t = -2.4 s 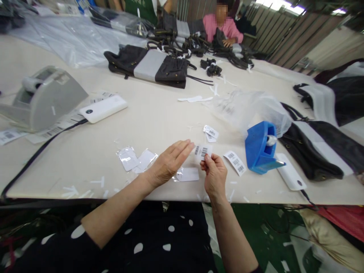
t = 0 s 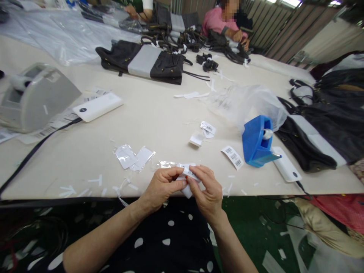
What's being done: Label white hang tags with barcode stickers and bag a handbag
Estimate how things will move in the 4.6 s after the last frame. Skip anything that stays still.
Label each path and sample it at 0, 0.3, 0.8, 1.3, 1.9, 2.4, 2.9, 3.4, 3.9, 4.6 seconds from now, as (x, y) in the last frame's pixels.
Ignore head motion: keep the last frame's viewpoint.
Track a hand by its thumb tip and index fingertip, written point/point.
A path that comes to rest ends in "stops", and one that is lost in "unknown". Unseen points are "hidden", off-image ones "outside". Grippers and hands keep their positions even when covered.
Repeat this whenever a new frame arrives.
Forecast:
barcode sticker: (191, 173) (188, 175) (189, 176) (186, 176) (226, 192) (213, 218) (199, 188) (193, 197) (194, 177) (186, 169)
curled white backing paper: (188, 190) (188, 190) (188, 191) (186, 188) (181, 223) (188, 205) stops
left hand: (189, 182)/(192, 174) (188, 183)/(191, 182) (187, 185)/(190, 180) (182, 173)/(183, 183) (199, 210)/(198, 216) (216, 200)/(207, 206) (195, 176)/(190, 185) (194, 181)/(190, 193) (177, 166)/(181, 165) (176, 177)/(181, 175)
right hand: (191, 179)/(189, 168) (192, 180)/(186, 172) (196, 178)/(192, 175) (191, 181)/(187, 179) (232, 182)/(217, 167) (223, 224)/(206, 172) (213, 187)/(210, 172) (198, 191)/(195, 187) (200, 174)/(200, 179) (192, 167)/(191, 173)

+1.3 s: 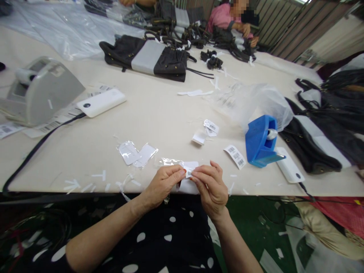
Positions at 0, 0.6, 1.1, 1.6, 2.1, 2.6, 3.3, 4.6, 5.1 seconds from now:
barcode sticker: (190, 174) (231, 191) (217, 216) (202, 186) (196, 195) (198, 175) (189, 167) stops
curled white backing paper: (188, 186) (183, 220) (190, 202) stops
left hand: (186, 170)/(186, 181) (202, 208)/(201, 213) (220, 199)/(211, 205) (199, 174)/(194, 183) (198, 179)/(193, 190) (181, 164)/(185, 163) (179, 175)/(184, 173) stops
right hand: (195, 179)/(191, 177) (237, 182)/(221, 165) (228, 223)/(210, 170) (217, 186)/(214, 170) (202, 189)/(199, 185) (204, 173)/(203, 177) (195, 166)/(194, 171) (194, 167)/(193, 172) (196, 169)/(195, 168)

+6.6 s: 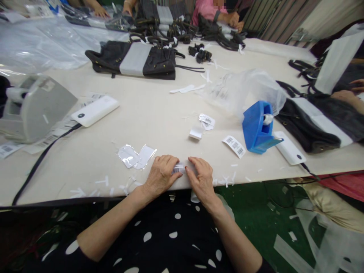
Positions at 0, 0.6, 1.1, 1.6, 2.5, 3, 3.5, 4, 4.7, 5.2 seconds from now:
white hang tag in clear sleeve: (180, 168) (190, 161) (188, 161) (194, 165) (206, 143) (199, 129) stops
white hang tag in clear sleeve: (128, 156) (128, 156) (128, 156) (128, 156) (128, 156) (128, 156) (128, 156) (126, 158) (122, 157) (117, 159)
barcode sticker: (177, 169) (191, 162) (193, 164) (195, 166) (208, 143) hidden hidden hidden hidden hidden
left hand: (181, 173)/(178, 165) (181, 161)/(177, 155) (190, 162)/(188, 163) (166, 139)/(169, 144) (174, 144)/(169, 130) (118, 158)/(118, 154) (118, 154)/(117, 145) (112, 151)/(112, 152) (109, 149)/(112, 150) (119, 145)/(116, 148)
right hand: (188, 169)/(188, 160) (199, 163)/(200, 159) (193, 166)/(197, 159) (199, 168)/(202, 163) (214, 144)/(217, 142) (195, 145)/(195, 139) (169, 164)/(164, 162) (167, 167)/(163, 165) (168, 167)/(164, 166) (150, 167)/(154, 144)

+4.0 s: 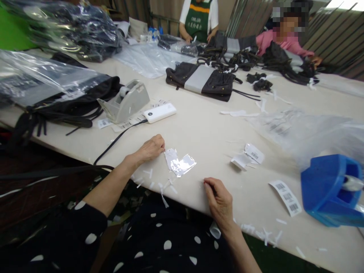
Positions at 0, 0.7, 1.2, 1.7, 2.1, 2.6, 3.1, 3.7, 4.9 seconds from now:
white hang tag in clear sleeve: (172, 159) (172, 158) (187, 166) (191, 190) (197, 184) (216, 191) (224, 193) (229, 195) (237, 197)
left hand: (163, 149)/(163, 150) (164, 147)/(165, 148) (189, 154)/(185, 155) (200, 157)/(192, 155) (191, 151)/(187, 152) (216, 192)/(216, 182) (220, 198)/(212, 201) (222, 196)/(216, 197) (213, 178)/(211, 178)
right hand: (208, 185)/(204, 181) (209, 186)/(205, 183) (196, 179)/(205, 158) (199, 184)/(193, 182) (195, 187)/(193, 183) (226, 196)/(219, 196) (237, 191)/(234, 188) (225, 194)/(222, 192) (250, 199)/(246, 205)

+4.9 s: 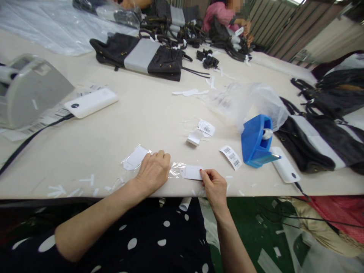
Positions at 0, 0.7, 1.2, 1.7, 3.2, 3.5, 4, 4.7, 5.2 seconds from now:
curled strip of barcode stickers: (194, 139) (200, 148) (192, 159) (188, 168) (174, 146) stops
barcode sticker: hidden hidden (193, 157) (189, 166) (201, 195) (200, 180) (193, 167) (194, 170) (193, 170)
left hand: (168, 163)/(167, 163) (174, 166)/(182, 164) (191, 168)/(192, 167) (191, 171)/(187, 175) (202, 179)/(197, 186) (196, 168)/(191, 173) (182, 159)/(182, 163) (183, 188)/(183, 187) (182, 187)/(183, 186)
right hand: (203, 170)/(201, 176) (209, 145)/(208, 146) (196, 165)/(199, 149) (192, 172)/(188, 168) (208, 198)/(213, 164) (211, 177)/(211, 160) (198, 171)/(197, 173) (196, 169)/(199, 174) (195, 168)/(197, 173)

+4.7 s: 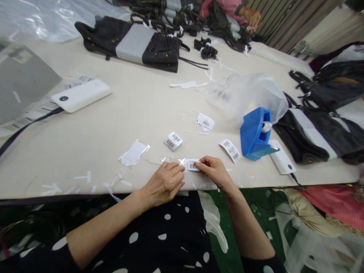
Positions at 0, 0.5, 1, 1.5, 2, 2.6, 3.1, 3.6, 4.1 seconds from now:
white hang tag in clear sleeve: (192, 165) (191, 165) (193, 165) (192, 166) (192, 166) (192, 166) (191, 167) (192, 164) (204, 121)
curled strip of barcode stickers: (173, 141) (173, 141) (173, 141) (173, 141) (173, 141) (173, 140) (163, 134) (141, 128) (130, 134)
barcode sticker: (193, 165) (192, 165) (193, 165) (193, 167) (193, 167) (193, 167) (192, 167) (193, 164) (205, 122)
left hand: (183, 182)/(182, 181) (182, 182)/(183, 181) (183, 182)/(183, 181) (180, 180)/(181, 180) (176, 184)/(178, 175) (176, 147)/(168, 131) (166, 141)/(160, 125) (147, 134)/(138, 118) (139, 139)/(125, 123)
right hand: (196, 163)/(199, 168) (195, 163)/(197, 167) (197, 163)/(200, 158) (199, 180)/(195, 169) (215, 183)/(215, 189) (231, 190)/(235, 187) (194, 172)/(195, 161) (192, 166)/(191, 166) (206, 133)/(205, 123)

